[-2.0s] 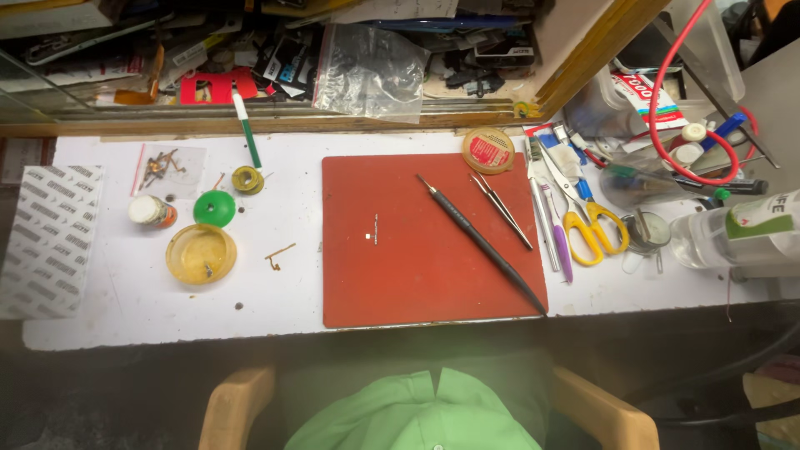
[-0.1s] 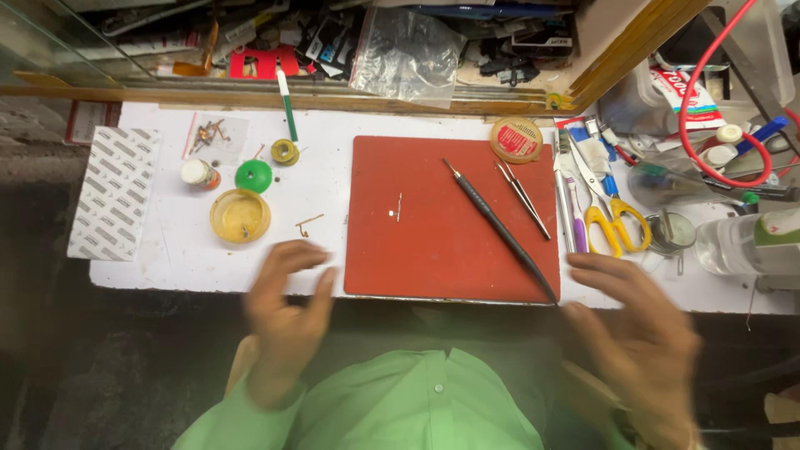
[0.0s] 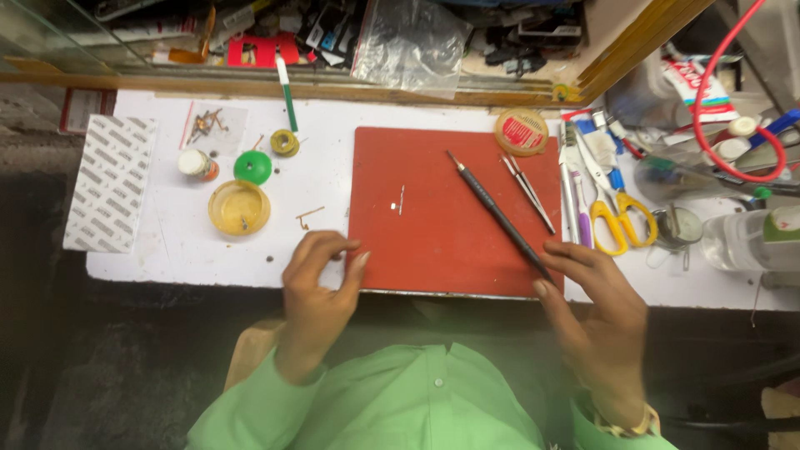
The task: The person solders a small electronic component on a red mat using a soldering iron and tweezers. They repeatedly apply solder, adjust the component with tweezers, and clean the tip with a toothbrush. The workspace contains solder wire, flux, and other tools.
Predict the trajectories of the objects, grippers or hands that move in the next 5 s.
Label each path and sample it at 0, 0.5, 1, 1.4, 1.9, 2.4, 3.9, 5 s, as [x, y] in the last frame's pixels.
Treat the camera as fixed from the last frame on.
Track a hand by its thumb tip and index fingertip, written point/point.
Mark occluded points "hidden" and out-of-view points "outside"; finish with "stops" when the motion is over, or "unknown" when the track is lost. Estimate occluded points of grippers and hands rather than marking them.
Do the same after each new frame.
small copper flex cable: [309, 216] [309, 216] [312, 219] [426, 212] [452, 221] [450, 229] [463, 229] [412, 193]
left hand: [361, 257]/[353, 248] [306, 230]/[299, 213] [305, 219]/[304, 214] [413, 216]/[412, 206] [442, 225]/[437, 209] [438, 224]/[434, 231] [447, 228]/[453, 220] [399, 198]/[399, 188]
right hand: [548, 293]/[555, 264] [504, 301]/[509, 288] [501, 298]/[505, 290] [464, 231]/[464, 209] [461, 226]/[468, 208] [468, 234]/[467, 223] [478, 241]/[482, 232] [520, 242]/[523, 227]

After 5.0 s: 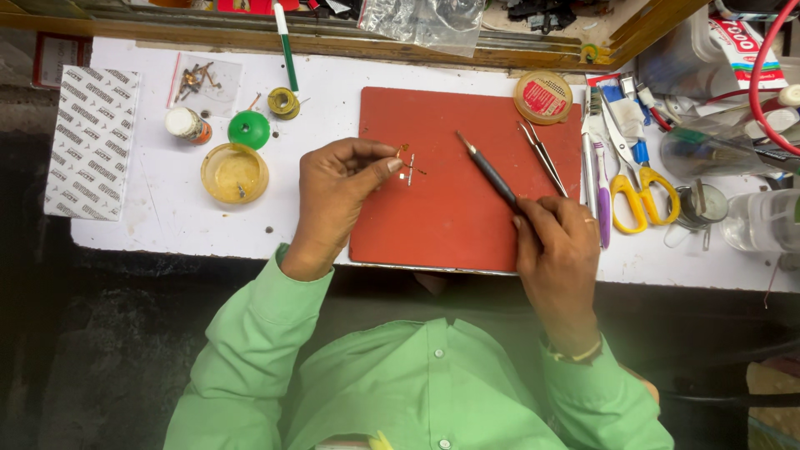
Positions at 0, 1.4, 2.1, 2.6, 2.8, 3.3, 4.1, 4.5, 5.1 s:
small copper flex cable: [409, 159] [441, 180] [442, 180] [452, 176] [457, 180] [455, 184] [446, 176] [447, 178] [447, 183]
black soldering iron: [511, 199] [512, 222] stops
left hand: [395, 164]/[395, 154] [433, 172]/[430, 170] [436, 169]/[445, 158] [441, 179]/[442, 167] [444, 191]/[451, 182] [454, 192]/[445, 198] [444, 180]/[437, 193] [446, 183]/[437, 196] [448, 189]/[439, 203]
right hand: [518, 218]/[522, 202] [528, 241]/[529, 225] [524, 251]/[535, 230] [488, 209]/[490, 191] [481, 201]/[483, 183] [475, 201]/[481, 182] [474, 195]/[488, 156] [477, 195]/[498, 156] [476, 202]/[495, 161]

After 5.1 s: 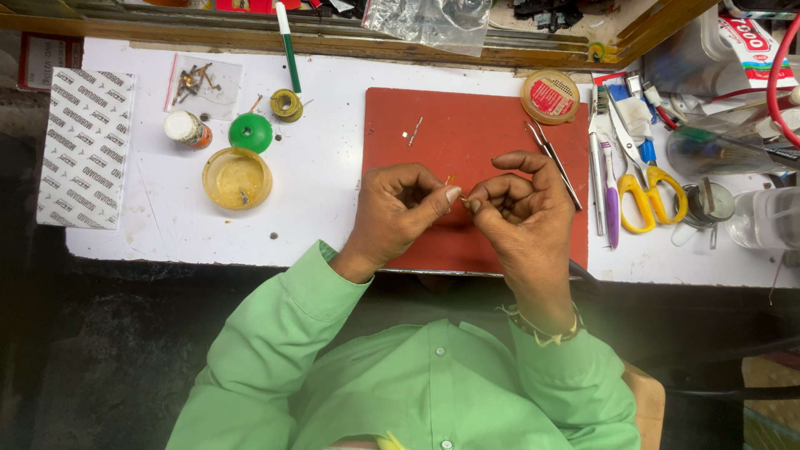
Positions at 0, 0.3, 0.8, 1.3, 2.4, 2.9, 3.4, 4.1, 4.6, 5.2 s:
small copper flex cable: [451, 185] [449, 182] [449, 180] [449, 182] [454, 182] [446, 178] [442, 179] [443, 177] [453, 167] [463, 156]
metal tweezers: [554, 161] [554, 161] [554, 161] [554, 161] [554, 161] [554, 161] [554, 161] [553, 161] [411, 158] [232, 168]
left hand: [453, 191]/[443, 205] [452, 187]/[441, 202] [450, 186]/[439, 201] [450, 188]/[443, 202] [447, 185]/[441, 192] [443, 180]/[434, 191] [439, 177]/[427, 190] [439, 173]/[427, 184] [450, 167]/[434, 178] [464, 158]/[447, 166]
right hand: [480, 203]/[499, 163] [487, 199]/[499, 160] [476, 198]/[491, 171] [463, 198]/[460, 200] [476, 197]/[472, 202] [546, 188]/[545, 185] [593, 200]/[594, 196] [549, 183]/[565, 165] [464, 176]/[471, 158] [290, 173]/[288, 172]

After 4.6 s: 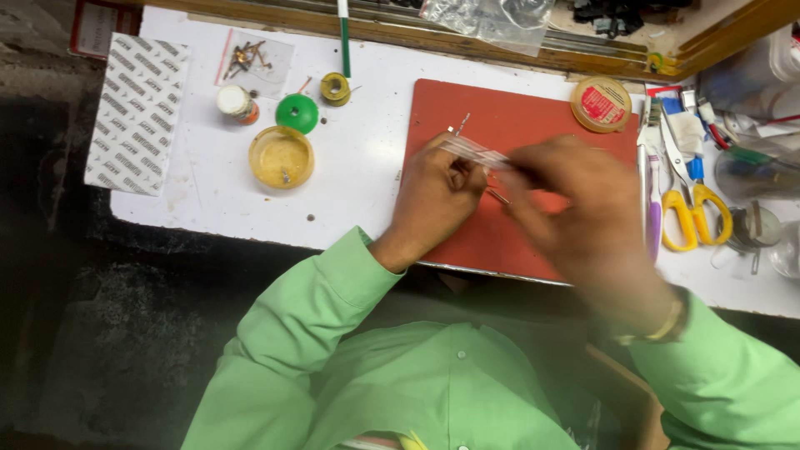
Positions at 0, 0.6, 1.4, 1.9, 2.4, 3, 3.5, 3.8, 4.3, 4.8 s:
metal tweezers: [490, 157] [284, 155] [541, 181] [559, 213] [541, 213] [541, 212] [542, 212] [540, 212] [543, 213] [554, 221]
left hand: [485, 169]/[469, 179] [499, 161]/[482, 168] [494, 165]/[480, 177] [489, 172]/[477, 184] [487, 175]/[475, 186] [489, 176]/[476, 185] [488, 176]/[476, 186] [488, 176]/[475, 187] [486, 176]/[473, 189] [480, 180]/[465, 194]
right hand: [506, 180]/[516, 163] [326, 164]/[324, 163] [556, 197]/[563, 181] [571, 227]/[581, 220] [554, 230]/[560, 224] [553, 228]/[559, 222] [552, 229]/[559, 222] [552, 229]/[558, 224] [553, 228]/[559, 223] [565, 238]/[571, 234]

